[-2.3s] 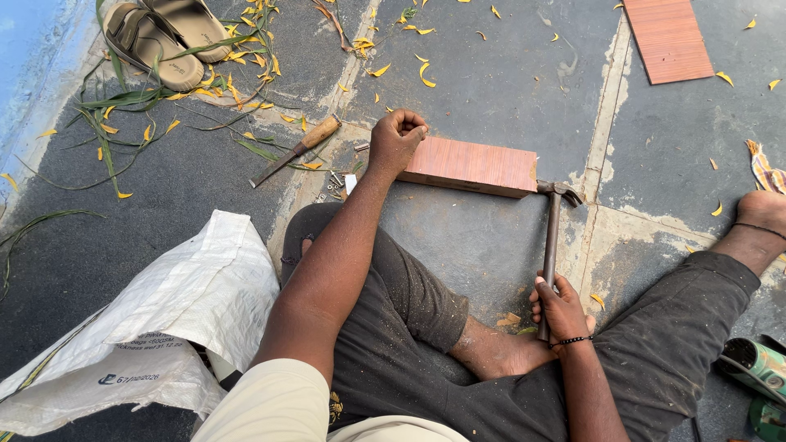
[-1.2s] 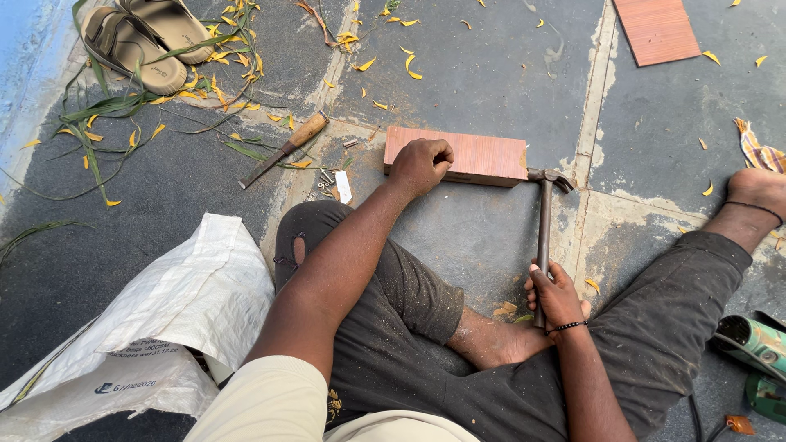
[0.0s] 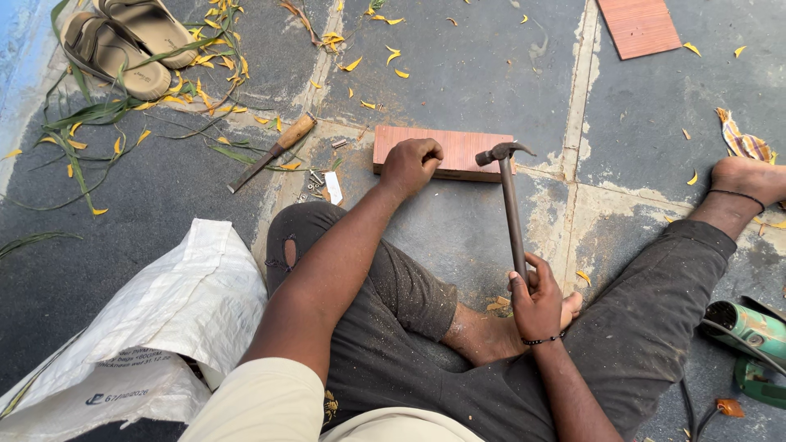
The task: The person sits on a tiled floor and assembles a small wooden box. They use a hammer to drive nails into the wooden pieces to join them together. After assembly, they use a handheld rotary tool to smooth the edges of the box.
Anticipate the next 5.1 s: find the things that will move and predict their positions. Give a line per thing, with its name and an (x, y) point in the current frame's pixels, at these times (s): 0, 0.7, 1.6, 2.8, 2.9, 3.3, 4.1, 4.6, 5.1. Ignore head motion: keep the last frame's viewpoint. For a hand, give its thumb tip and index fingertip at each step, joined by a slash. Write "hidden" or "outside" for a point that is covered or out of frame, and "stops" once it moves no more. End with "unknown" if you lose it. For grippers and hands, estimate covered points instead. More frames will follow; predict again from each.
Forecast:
claw hammer: (512, 211) (515, 218) (512, 215) (476, 206) (476, 205) (480, 206) (470, 208) (475, 201) (458, 204)
small wooden box with reddish laminate base: (448, 152) (448, 152) (448, 152) (448, 152) (448, 152) (448, 152) (448, 152) (448, 152) (431, 155)
left hand: (436, 159)/(437, 157) (433, 160)/(434, 158) (432, 160)/(434, 159) (436, 163)/(432, 147) (437, 161)/(433, 146) (437, 162)/(433, 151) (433, 164)/(435, 150) (428, 163)/(437, 133) (415, 146)/(414, 125)
right hand: (512, 275)/(524, 254) (510, 274)/(519, 257) (515, 272)/(520, 250) (492, 273)/(504, 240) (492, 270)/(505, 238) (496, 275)/(509, 241) (489, 272)/(500, 236) (491, 268)/(504, 234) (487, 268)/(492, 230)

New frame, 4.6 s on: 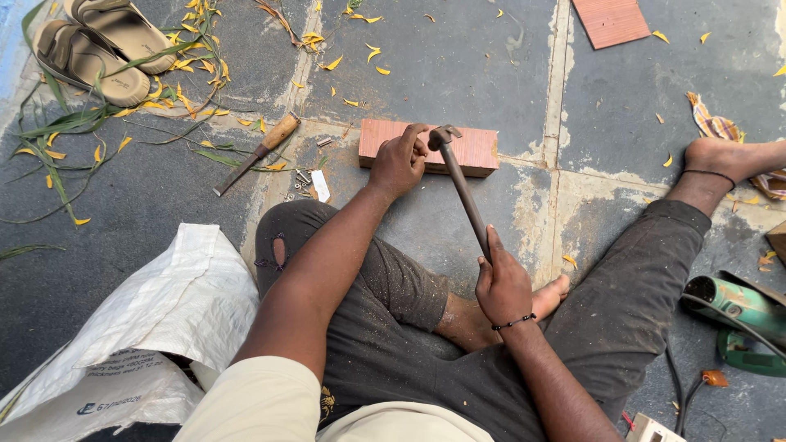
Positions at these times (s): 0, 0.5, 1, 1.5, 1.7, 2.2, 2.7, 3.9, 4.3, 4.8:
claw hammer: (464, 194) (448, 198) (451, 195) (449, 202) (457, 189) (464, 188) (459, 197) (553, 220) (536, 224) (539, 227)
small wooden box with reddish laminate base: (429, 147) (422, 150) (419, 152) (420, 153) (421, 155) (422, 155) (423, 155) (440, 159) stops
left hand: (417, 159)/(424, 129) (403, 142)/(401, 122) (401, 148)/(399, 125) (404, 147)/(400, 129) (404, 149)/(401, 129) (405, 148)/(402, 131) (407, 152)/(402, 128) (320, 139)/(323, 136) (324, 144)/(326, 137) (318, 149)/(310, 148)
right hand: (483, 259)/(494, 225) (479, 260)/(482, 222) (479, 258)/(482, 219) (476, 260)/(478, 226) (478, 262)/(488, 227) (484, 260)/(493, 226) (480, 262)/(488, 227) (535, 264)/(541, 246) (525, 265)/(525, 251) (527, 264)/(526, 255)

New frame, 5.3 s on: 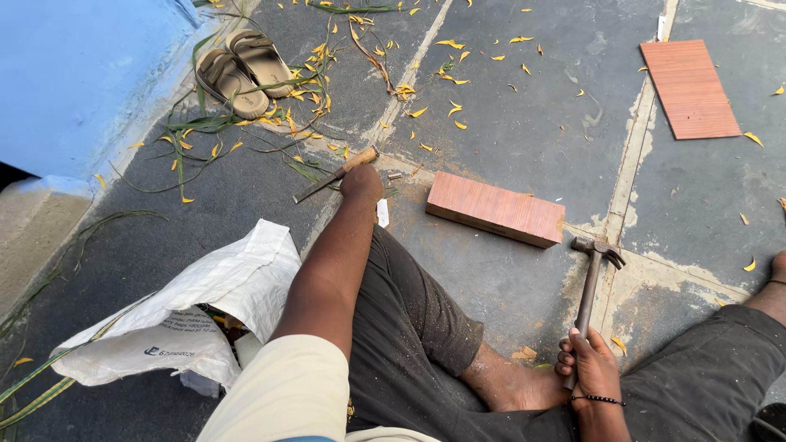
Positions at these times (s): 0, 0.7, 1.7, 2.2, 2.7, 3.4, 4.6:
claw hammer: (587, 297) (601, 298) (595, 294) (565, 276) (560, 271) (594, 253) (547, 256)
left hand: (372, 184)/(367, 180) (384, 179)/(381, 178) (407, 181)/(401, 169) (499, 201)/(501, 197) (518, 203)/(519, 199) (515, 207)/(519, 204) (515, 207)/(519, 189)
right hand: (573, 331)/(571, 325) (586, 331)/(588, 331) (572, 322)/(576, 317) (544, 311)/(556, 303) (538, 307)/(550, 300) (556, 310)/(581, 291) (547, 322)/(568, 294)

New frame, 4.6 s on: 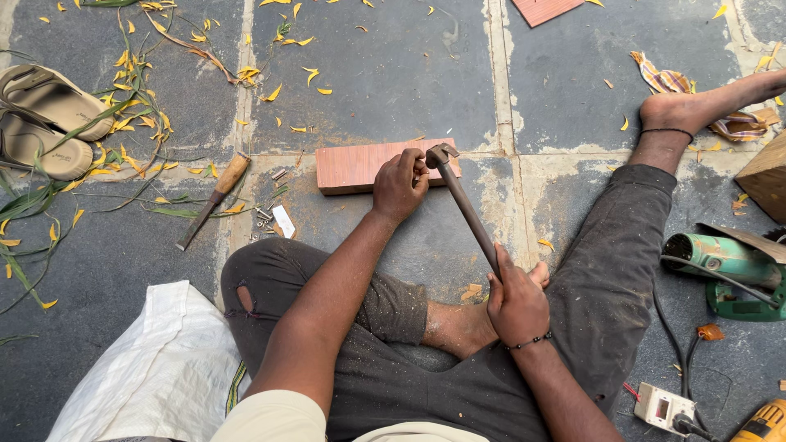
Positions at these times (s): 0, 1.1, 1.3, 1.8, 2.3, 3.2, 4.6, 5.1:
claw hammer: (469, 215) (469, 210) (485, 203) (486, 203) (481, 182) (483, 184) (489, 194) (486, 193)
left hand: (424, 174)/(421, 156) (401, 163)/(400, 129) (407, 159)/(409, 131) (401, 190)/(398, 135) (397, 183)/(408, 136) (400, 183)/(407, 136) (410, 186)/(417, 136) (409, 183)/(415, 135)
right hand: (491, 277)/(500, 244) (491, 267)/(499, 235) (498, 271)/(509, 239) (496, 266)/(507, 234) (489, 250)/(504, 216) (495, 253)/(509, 221) stops

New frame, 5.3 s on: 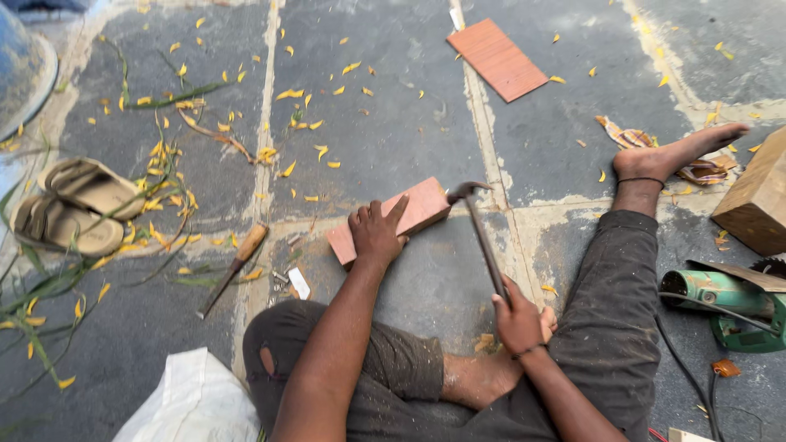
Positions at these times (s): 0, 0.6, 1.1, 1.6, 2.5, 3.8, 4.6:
claw hammer: (485, 247) (539, 267) (533, 264) (530, 266) (560, 202) (579, 198) (579, 198)
small wooden box with reddish laminate base: (389, 221) (444, 216) (449, 222) (444, 230) (454, 243) (441, 232) (445, 234)
left hand: (405, 240)/(405, 196) (425, 199)/(442, 202) (433, 202)/(466, 203) (422, 205)/(453, 209) (452, 229)/(441, 209) (489, 247)/(485, 216) (540, 301)/(555, 294)
right hand: (497, 296)/(504, 272) (525, 302)/(529, 295) (514, 302)/(519, 294) (508, 301)/(516, 292) (551, 235)/(562, 223) outside (726, 441)/outside

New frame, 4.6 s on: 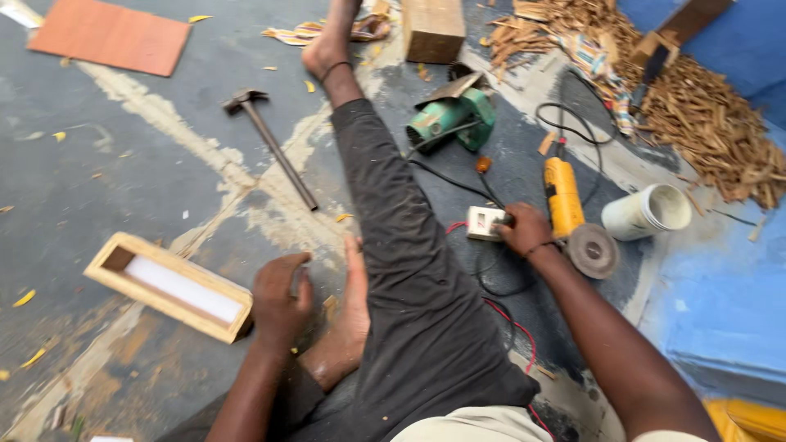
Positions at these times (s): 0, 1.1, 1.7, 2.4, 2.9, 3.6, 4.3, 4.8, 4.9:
yellow angle grinder: (567, 206) (567, 206) (567, 206) (567, 206) (567, 206) (567, 206) (560, 208) (573, 213) (590, 247)
orange power plug: (483, 163) (483, 163) (481, 167) (497, 207) (495, 214) (490, 204) stops
white socket box: (486, 223) (490, 206) (478, 215) stops
left hand: (305, 270)/(308, 255) (482, 240)/(488, 220) (464, 252)/(463, 230) (449, 279)/(459, 253) (454, 283)/(460, 259) (455, 281)/(461, 262) (449, 295)/(453, 273) (560, 301)/(561, 233) (594, 291)/(588, 229)
right hand: (498, 227)/(508, 220) (505, 216)/(504, 205) (484, 158)/(488, 145) (504, 207)/(500, 199) (501, 214)/(499, 210) (530, 210)/(544, 182) (548, 234)/(572, 205) (564, 223)/(578, 207) (563, 219)/(575, 205)

